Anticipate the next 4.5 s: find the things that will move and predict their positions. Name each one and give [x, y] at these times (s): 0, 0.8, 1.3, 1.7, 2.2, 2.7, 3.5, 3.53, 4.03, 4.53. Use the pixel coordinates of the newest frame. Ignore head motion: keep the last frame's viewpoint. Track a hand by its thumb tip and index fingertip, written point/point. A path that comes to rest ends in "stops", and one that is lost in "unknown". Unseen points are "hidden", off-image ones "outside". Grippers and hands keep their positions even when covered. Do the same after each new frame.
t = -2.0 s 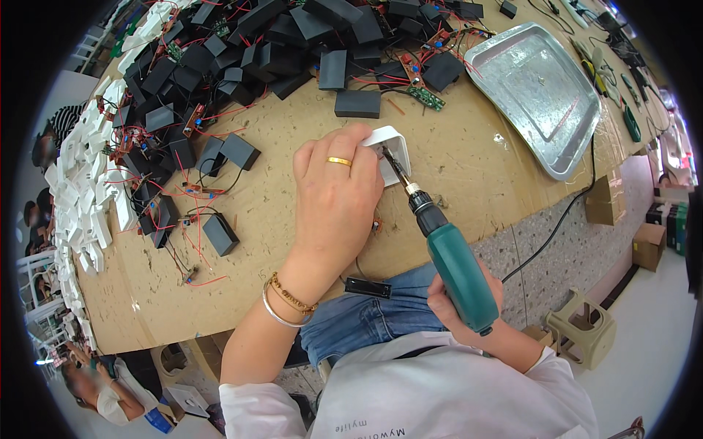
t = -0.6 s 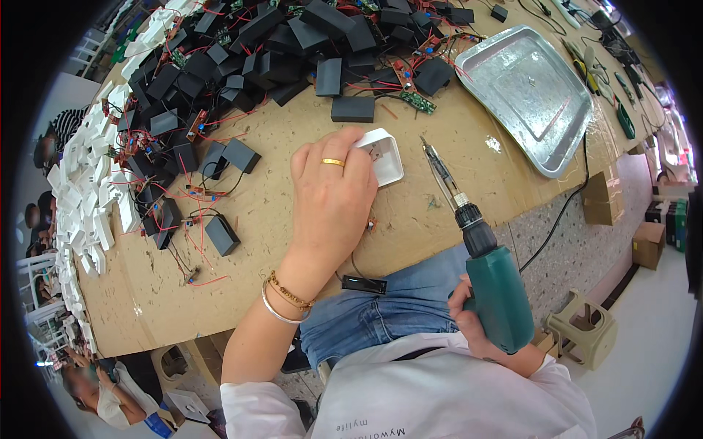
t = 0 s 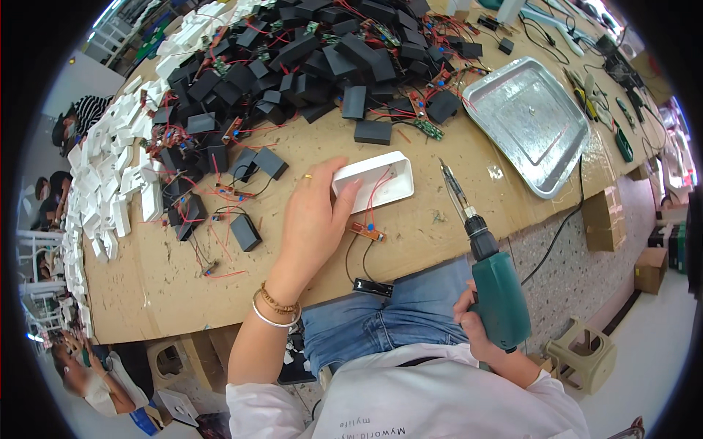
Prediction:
green soldering gun: [494, 283] [481, 232] [503, 231] [521, 236] [514, 248] [514, 252] [498, 247] [498, 248] [487, 242] [480, 239]
white plastic case: hidden [110, 225] [132, 205] [291, 164] [338, 184] [345, 176] [328, 166] stops
black module with circuit board and red wires: [270, 164] [270, 164] [270, 164] [270, 164] [270, 164] [270, 164] [268, 171] [268, 170] [238, 189] [231, 197]
left hand: [352, 185]/[339, 164] [154, 248]/[148, 246] [122, 225]/[134, 210] [275, 185]/[272, 175] [270, 181]/[246, 172] [335, 177]/[314, 156] [226, 178]/[217, 174] [226, 178]/[217, 174] [178, 165]/[186, 159] [195, 163]/[203, 153]
right hand: [455, 314]/[460, 295] [453, 273]/[455, 237] [471, 268]/[476, 233] [488, 272]/[495, 233] [478, 280]/[484, 245] [472, 285]/[479, 241] [461, 282]/[465, 244] [460, 281]/[464, 243] [449, 277]/[454, 261] [442, 277]/[448, 259]

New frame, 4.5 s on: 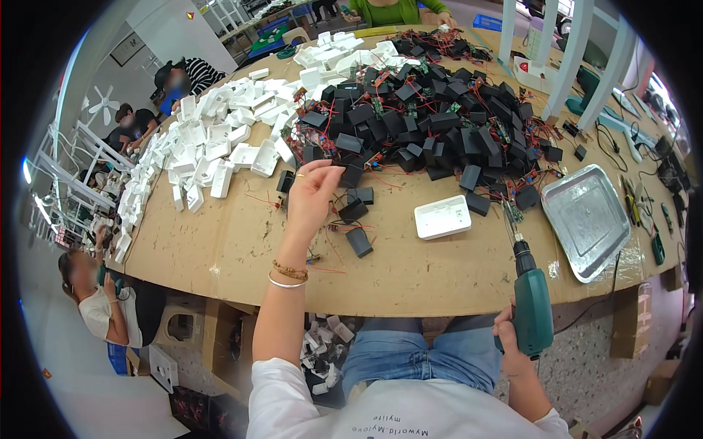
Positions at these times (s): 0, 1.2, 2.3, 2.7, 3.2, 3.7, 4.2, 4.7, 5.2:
green soldering gun: [532, 301] [562, 236] [523, 258] [575, 245] [568, 286] [571, 300] [561, 319] [516, 366] [508, 358]
white plastic case: [443, 217] [443, 217] [443, 217] [443, 217] [456, 229] [471, 251] stops
black module with circuit board and red wires: [353, 212] hidden hidden hidden [385, 248] [396, 249] stops
left hand: [336, 172]/[342, 167] [461, 287]/[461, 293] [452, 296]/[446, 326] [425, 226]/[418, 233] [458, 249]/[453, 245] [472, 259]/[467, 256] [471, 262]/[467, 261] [472, 258]/[468, 257] [474, 257]/[469, 255]
right hand: [498, 324]/[505, 311] [502, 261]/[517, 239] [476, 294]/[483, 271] [509, 266]/[531, 238] [516, 294]/[520, 291] [514, 313]/[538, 290] [516, 326]/[521, 319] [490, 373]/[506, 356] [486, 370]/[506, 349]

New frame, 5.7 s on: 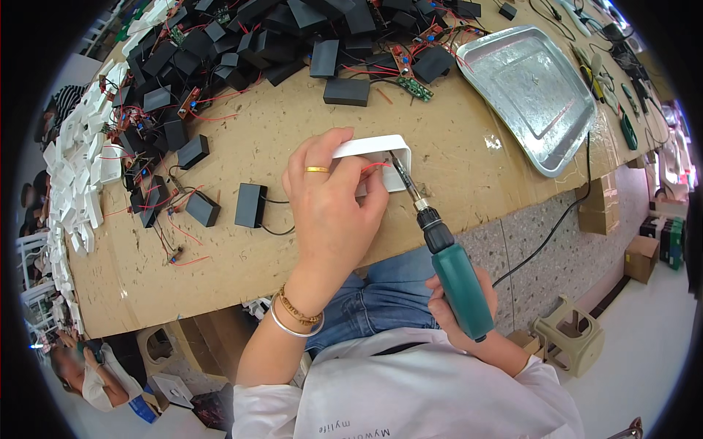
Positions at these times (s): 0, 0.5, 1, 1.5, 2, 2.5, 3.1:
green soldering gun: [456, 279] [466, 283] [465, 291] [458, 288] [460, 287] [459, 284] [463, 275]
white plastic case: [371, 165] [375, 165] [375, 164] [378, 162] [381, 158] stops
right hand: [426, 302]/[449, 272] [437, 306]/[454, 278] [424, 318]/[450, 284] [421, 315]/[448, 282] [422, 313]/[450, 279] [421, 312]/[449, 277] [427, 306]/[451, 274]

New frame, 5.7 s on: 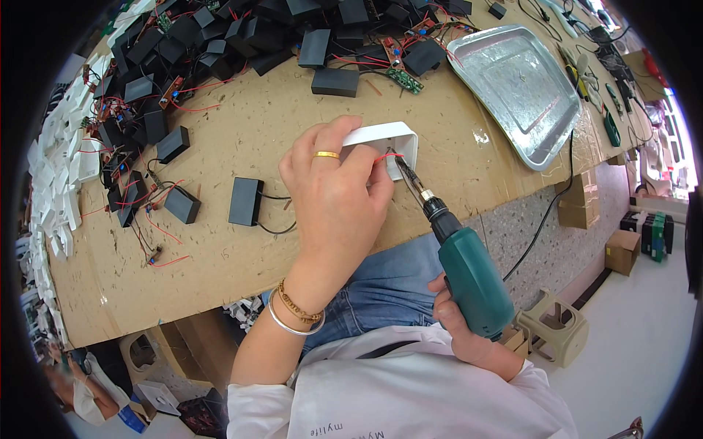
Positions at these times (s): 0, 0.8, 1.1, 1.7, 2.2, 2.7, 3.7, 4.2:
green soldering gun: [468, 270] [484, 286] [483, 283] [476, 287] [459, 283] [457, 279] [452, 269] [450, 259]
right hand: [428, 308]/[443, 275] [441, 317]/[454, 284] [438, 312]/[449, 283] [430, 319]/[453, 283] [419, 318]/[445, 279] unknown

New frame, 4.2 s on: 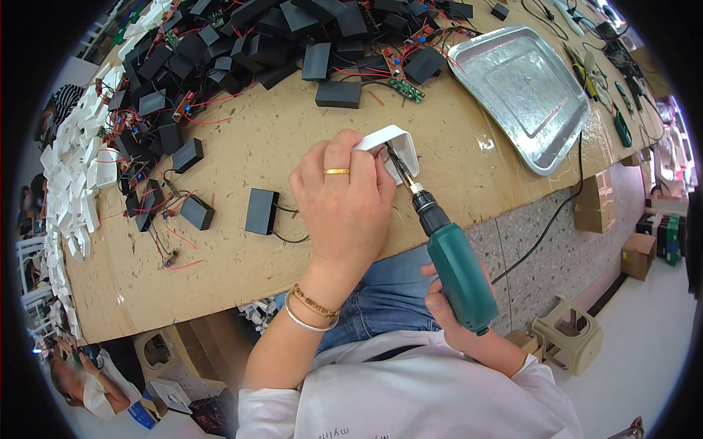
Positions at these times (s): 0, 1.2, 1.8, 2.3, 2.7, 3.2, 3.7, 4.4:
green soldering gun: [455, 266] [464, 269] [465, 273] [464, 268] [464, 265] [463, 264] [484, 283] [497, 267]
right hand: [418, 298]/[442, 263] [425, 303]/[446, 271] [424, 305]/[444, 274] [423, 304]/[446, 269] [424, 300]/[442, 269] [425, 297]/[443, 268] [438, 312]/[462, 276] [454, 299]/[472, 268]

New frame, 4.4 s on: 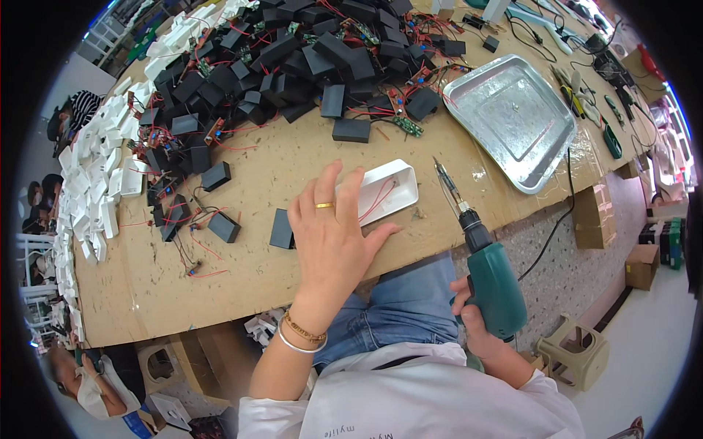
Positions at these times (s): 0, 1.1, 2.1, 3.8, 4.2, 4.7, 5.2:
green soldering gun: [491, 278] [459, 284] [459, 280] [474, 298] [476, 297] [468, 295] [469, 294]
left hand: [385, 225]/[359, 181] [379, 205]/[367, 201] [382, 204]/[371, 198] [385, 203]/[374, 198] [389, 194]/[379, 196] [389, 192]/[381, 197] [385, 190]/[380, 191]
right hand: [453, 309]/[469, 280] [428, 315]/[448, 285] [426, 310]/[444, 283] [436, 329]/[456, 295] [437, 325]/[458, 291] [432, 324]/[450, 291] [434, 323]/[451, 290]

